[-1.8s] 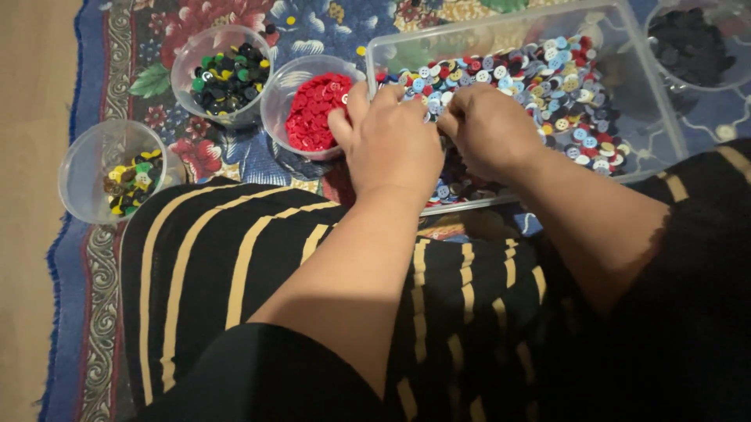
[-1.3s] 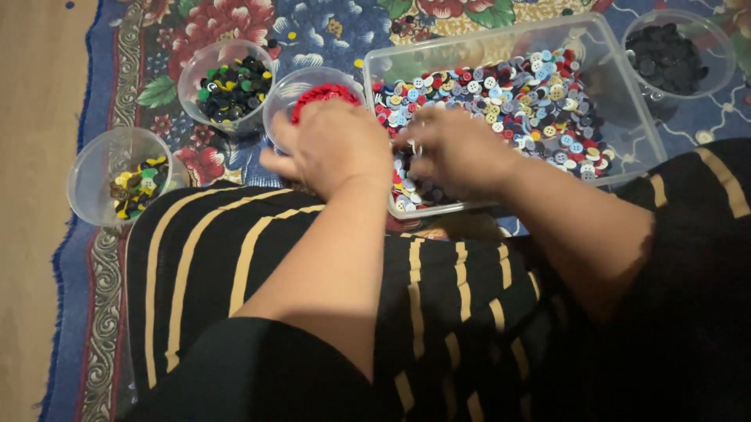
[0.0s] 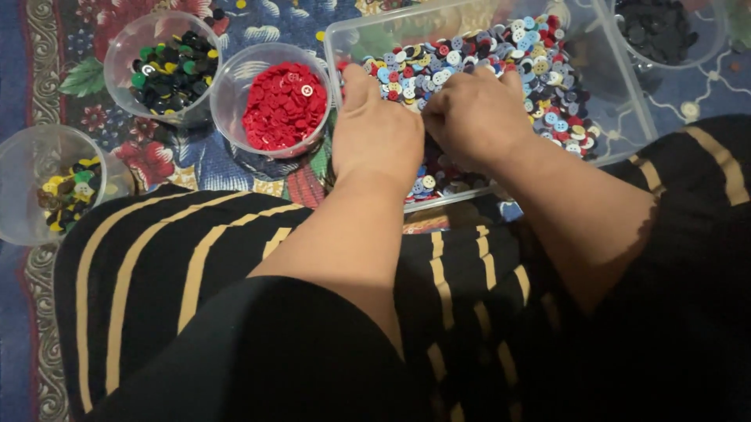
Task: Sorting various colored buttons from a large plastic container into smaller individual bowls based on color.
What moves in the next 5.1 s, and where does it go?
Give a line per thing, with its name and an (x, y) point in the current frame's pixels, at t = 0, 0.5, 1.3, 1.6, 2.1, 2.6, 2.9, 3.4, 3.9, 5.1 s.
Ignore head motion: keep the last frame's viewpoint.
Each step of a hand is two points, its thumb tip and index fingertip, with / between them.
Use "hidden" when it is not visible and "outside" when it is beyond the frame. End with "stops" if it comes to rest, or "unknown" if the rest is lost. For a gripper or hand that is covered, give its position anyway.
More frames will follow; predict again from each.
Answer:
left hand: (394, 124)/(382, 135) (383, 87)/(394, 83) (353, 77)/(356, 93) (304, 105)/(308, 114) (382, 103)/(376, 95) (390, 131)/(385, 120) (365, 107)/(373, 112) (323, 105)/(332, 109) (285, 112)/(290, 120) (400, 131)/(407, 143)
right hand: (437, 114)/(438, 126) (418, 84)/(414, 92) (401, 88)/(395, 92) (398, 129)/(399, 123) (401, 119)/(403, 112) (407, 130)/(401, 130) (399, 115)/(397, 103) (405, 132)/(402, 122) (416, 184)/(413, 153) (424, 144)/(409, 138)

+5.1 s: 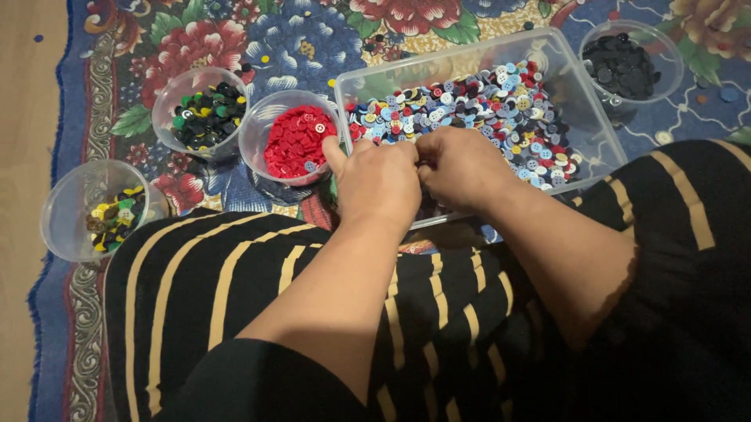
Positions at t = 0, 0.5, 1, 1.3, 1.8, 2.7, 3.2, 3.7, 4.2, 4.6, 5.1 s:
small red button: hidden hidden hidden hidden hidden hidden hidden hidden (419, 137) (399, 120) hidden
left hand: (405, 158)/(412, 168) (399, 157)/(408, 158) (410, 161)/(417, 165) (400, 175)/(404, 187) (396, 138)/(403, 147) (403, 162)/(400, 179) (400, 154)/(401, 167) (367, 118)/(374, 117) (330, 131)/(335, 124) (396, 129)/(393, 127) (312, 126)/(319, 144)
right hand: (428, 170)/(414, 163) (433, 178)/(433, 170) (438, 163)/(439, 141) (432, 183)/(423, 162) (426, 157)/(410, 152) (414, 141)/(412, 128) (417, 142)/(427, 139) (442, 121)/(435, 118) (431, 139)/(426, 135) (408, 122)/(407, 122) (420, 145)/(411, 132)

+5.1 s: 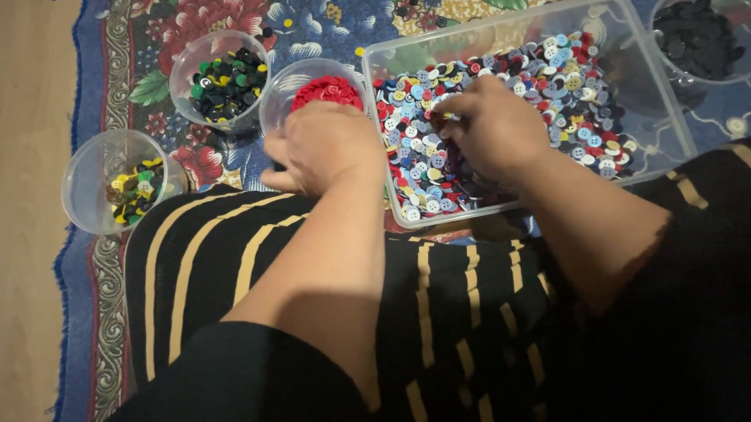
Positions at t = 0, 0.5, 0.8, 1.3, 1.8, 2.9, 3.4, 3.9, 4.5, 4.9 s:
left hand: (338, 106)/(344, 125) (410, 108)/(411, 100) (421, 119)/(422, 110) (388, 105)/(390, 107) (362, 107)/(356, 111) (334, 101)/(335, 118) (353, 104)/(358, 118) (411, 126)/(413, 115) (322, 117)/(320, 120) (371, 98)/(375, 100)
right hand: (448, 129)/(438, 115) (454, 134)/(457, 130) (432, 98)/(439, 104) (455, 103)/(456, 104) (451, 130)/(439, 124) (523, 78)/(522, 67) (533, 94)/(533, 88) (421, 118)/(419, 116) (518, 106)/(517, 99) (519, 103)/(537, 106)

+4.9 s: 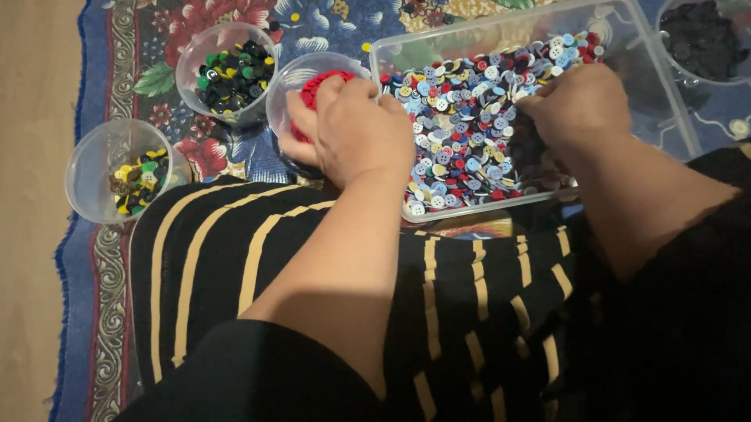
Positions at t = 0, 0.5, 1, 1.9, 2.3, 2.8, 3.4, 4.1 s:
left hand: (382, 99)/(385, 101) (421, 99)/(417, 99) (425, 106)/(423, 108) (350, 103)/(339, 117) (359, 97)/(333, 106) (370, 103)/(383, 107) (415, 110)/(415, 114) (369, 115)/(378, 122)
right hand: (529, 106)/(547, 110) (539, 93)/(539, 102) (432, 107)/(432, 120) (482, 109)/(484, 102) (464, 134)/(463, 130) (457, 131)/(466, 131) (442, 105)/(439, 113) (464, 100)/(446, 85)

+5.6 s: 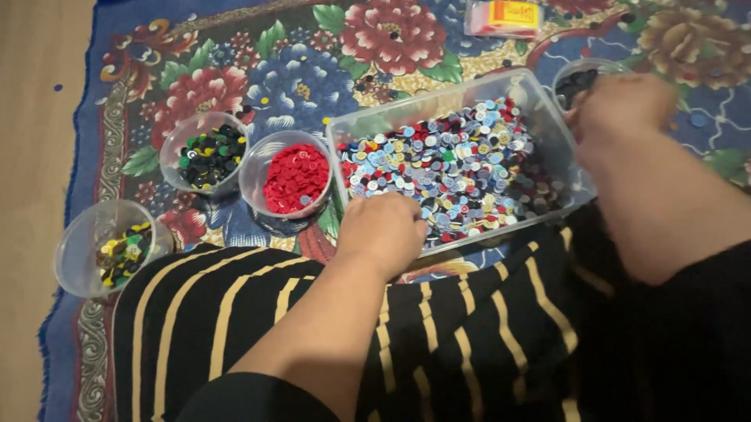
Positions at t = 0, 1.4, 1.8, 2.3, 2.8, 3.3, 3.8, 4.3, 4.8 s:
right hand: (604, 85)/(598, 82) (512, 136)/(505, 131) (500, 149)/(503, 146) (510, 129)/(496, 117) (474, 157)/(469, 148) (492, 129)/(486, 122) (580, 83)/(588, 66) (444, 175)/(444, 160) (481, 153)/(478, 120)

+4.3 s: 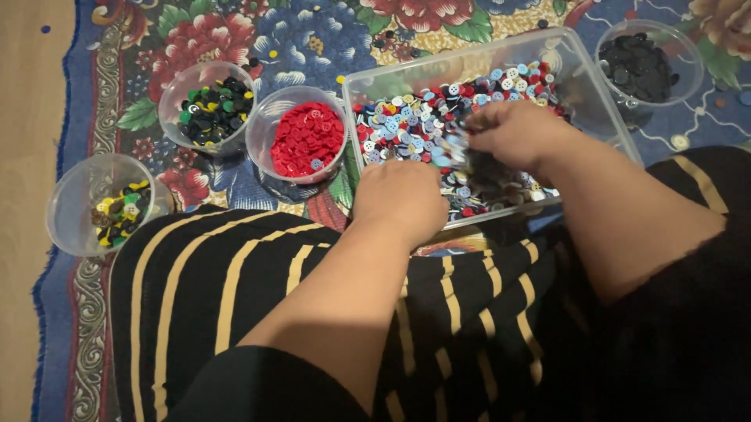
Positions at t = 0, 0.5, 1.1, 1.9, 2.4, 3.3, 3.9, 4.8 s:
left hand: (429, 196)/(430, 195) (433, 194)/(431, 197) (435, 194)/(431, 198) (435, 200)/(426, 200) (434, 145)/(413, 154) (384, 131)/(387, 140) (321, 119)/(326, 136) (361, 113)/(360, 109)
right hand: (463, 145)/(463, 129) (504, 123)/(502, 87) (487, 124)/(481, 121) (506, 125)/(521, 128) (437, 145)/(444, 146) (443, 126)/(444, 132) (497, 117)/(491, 112) (477, 98)/(475, 109)

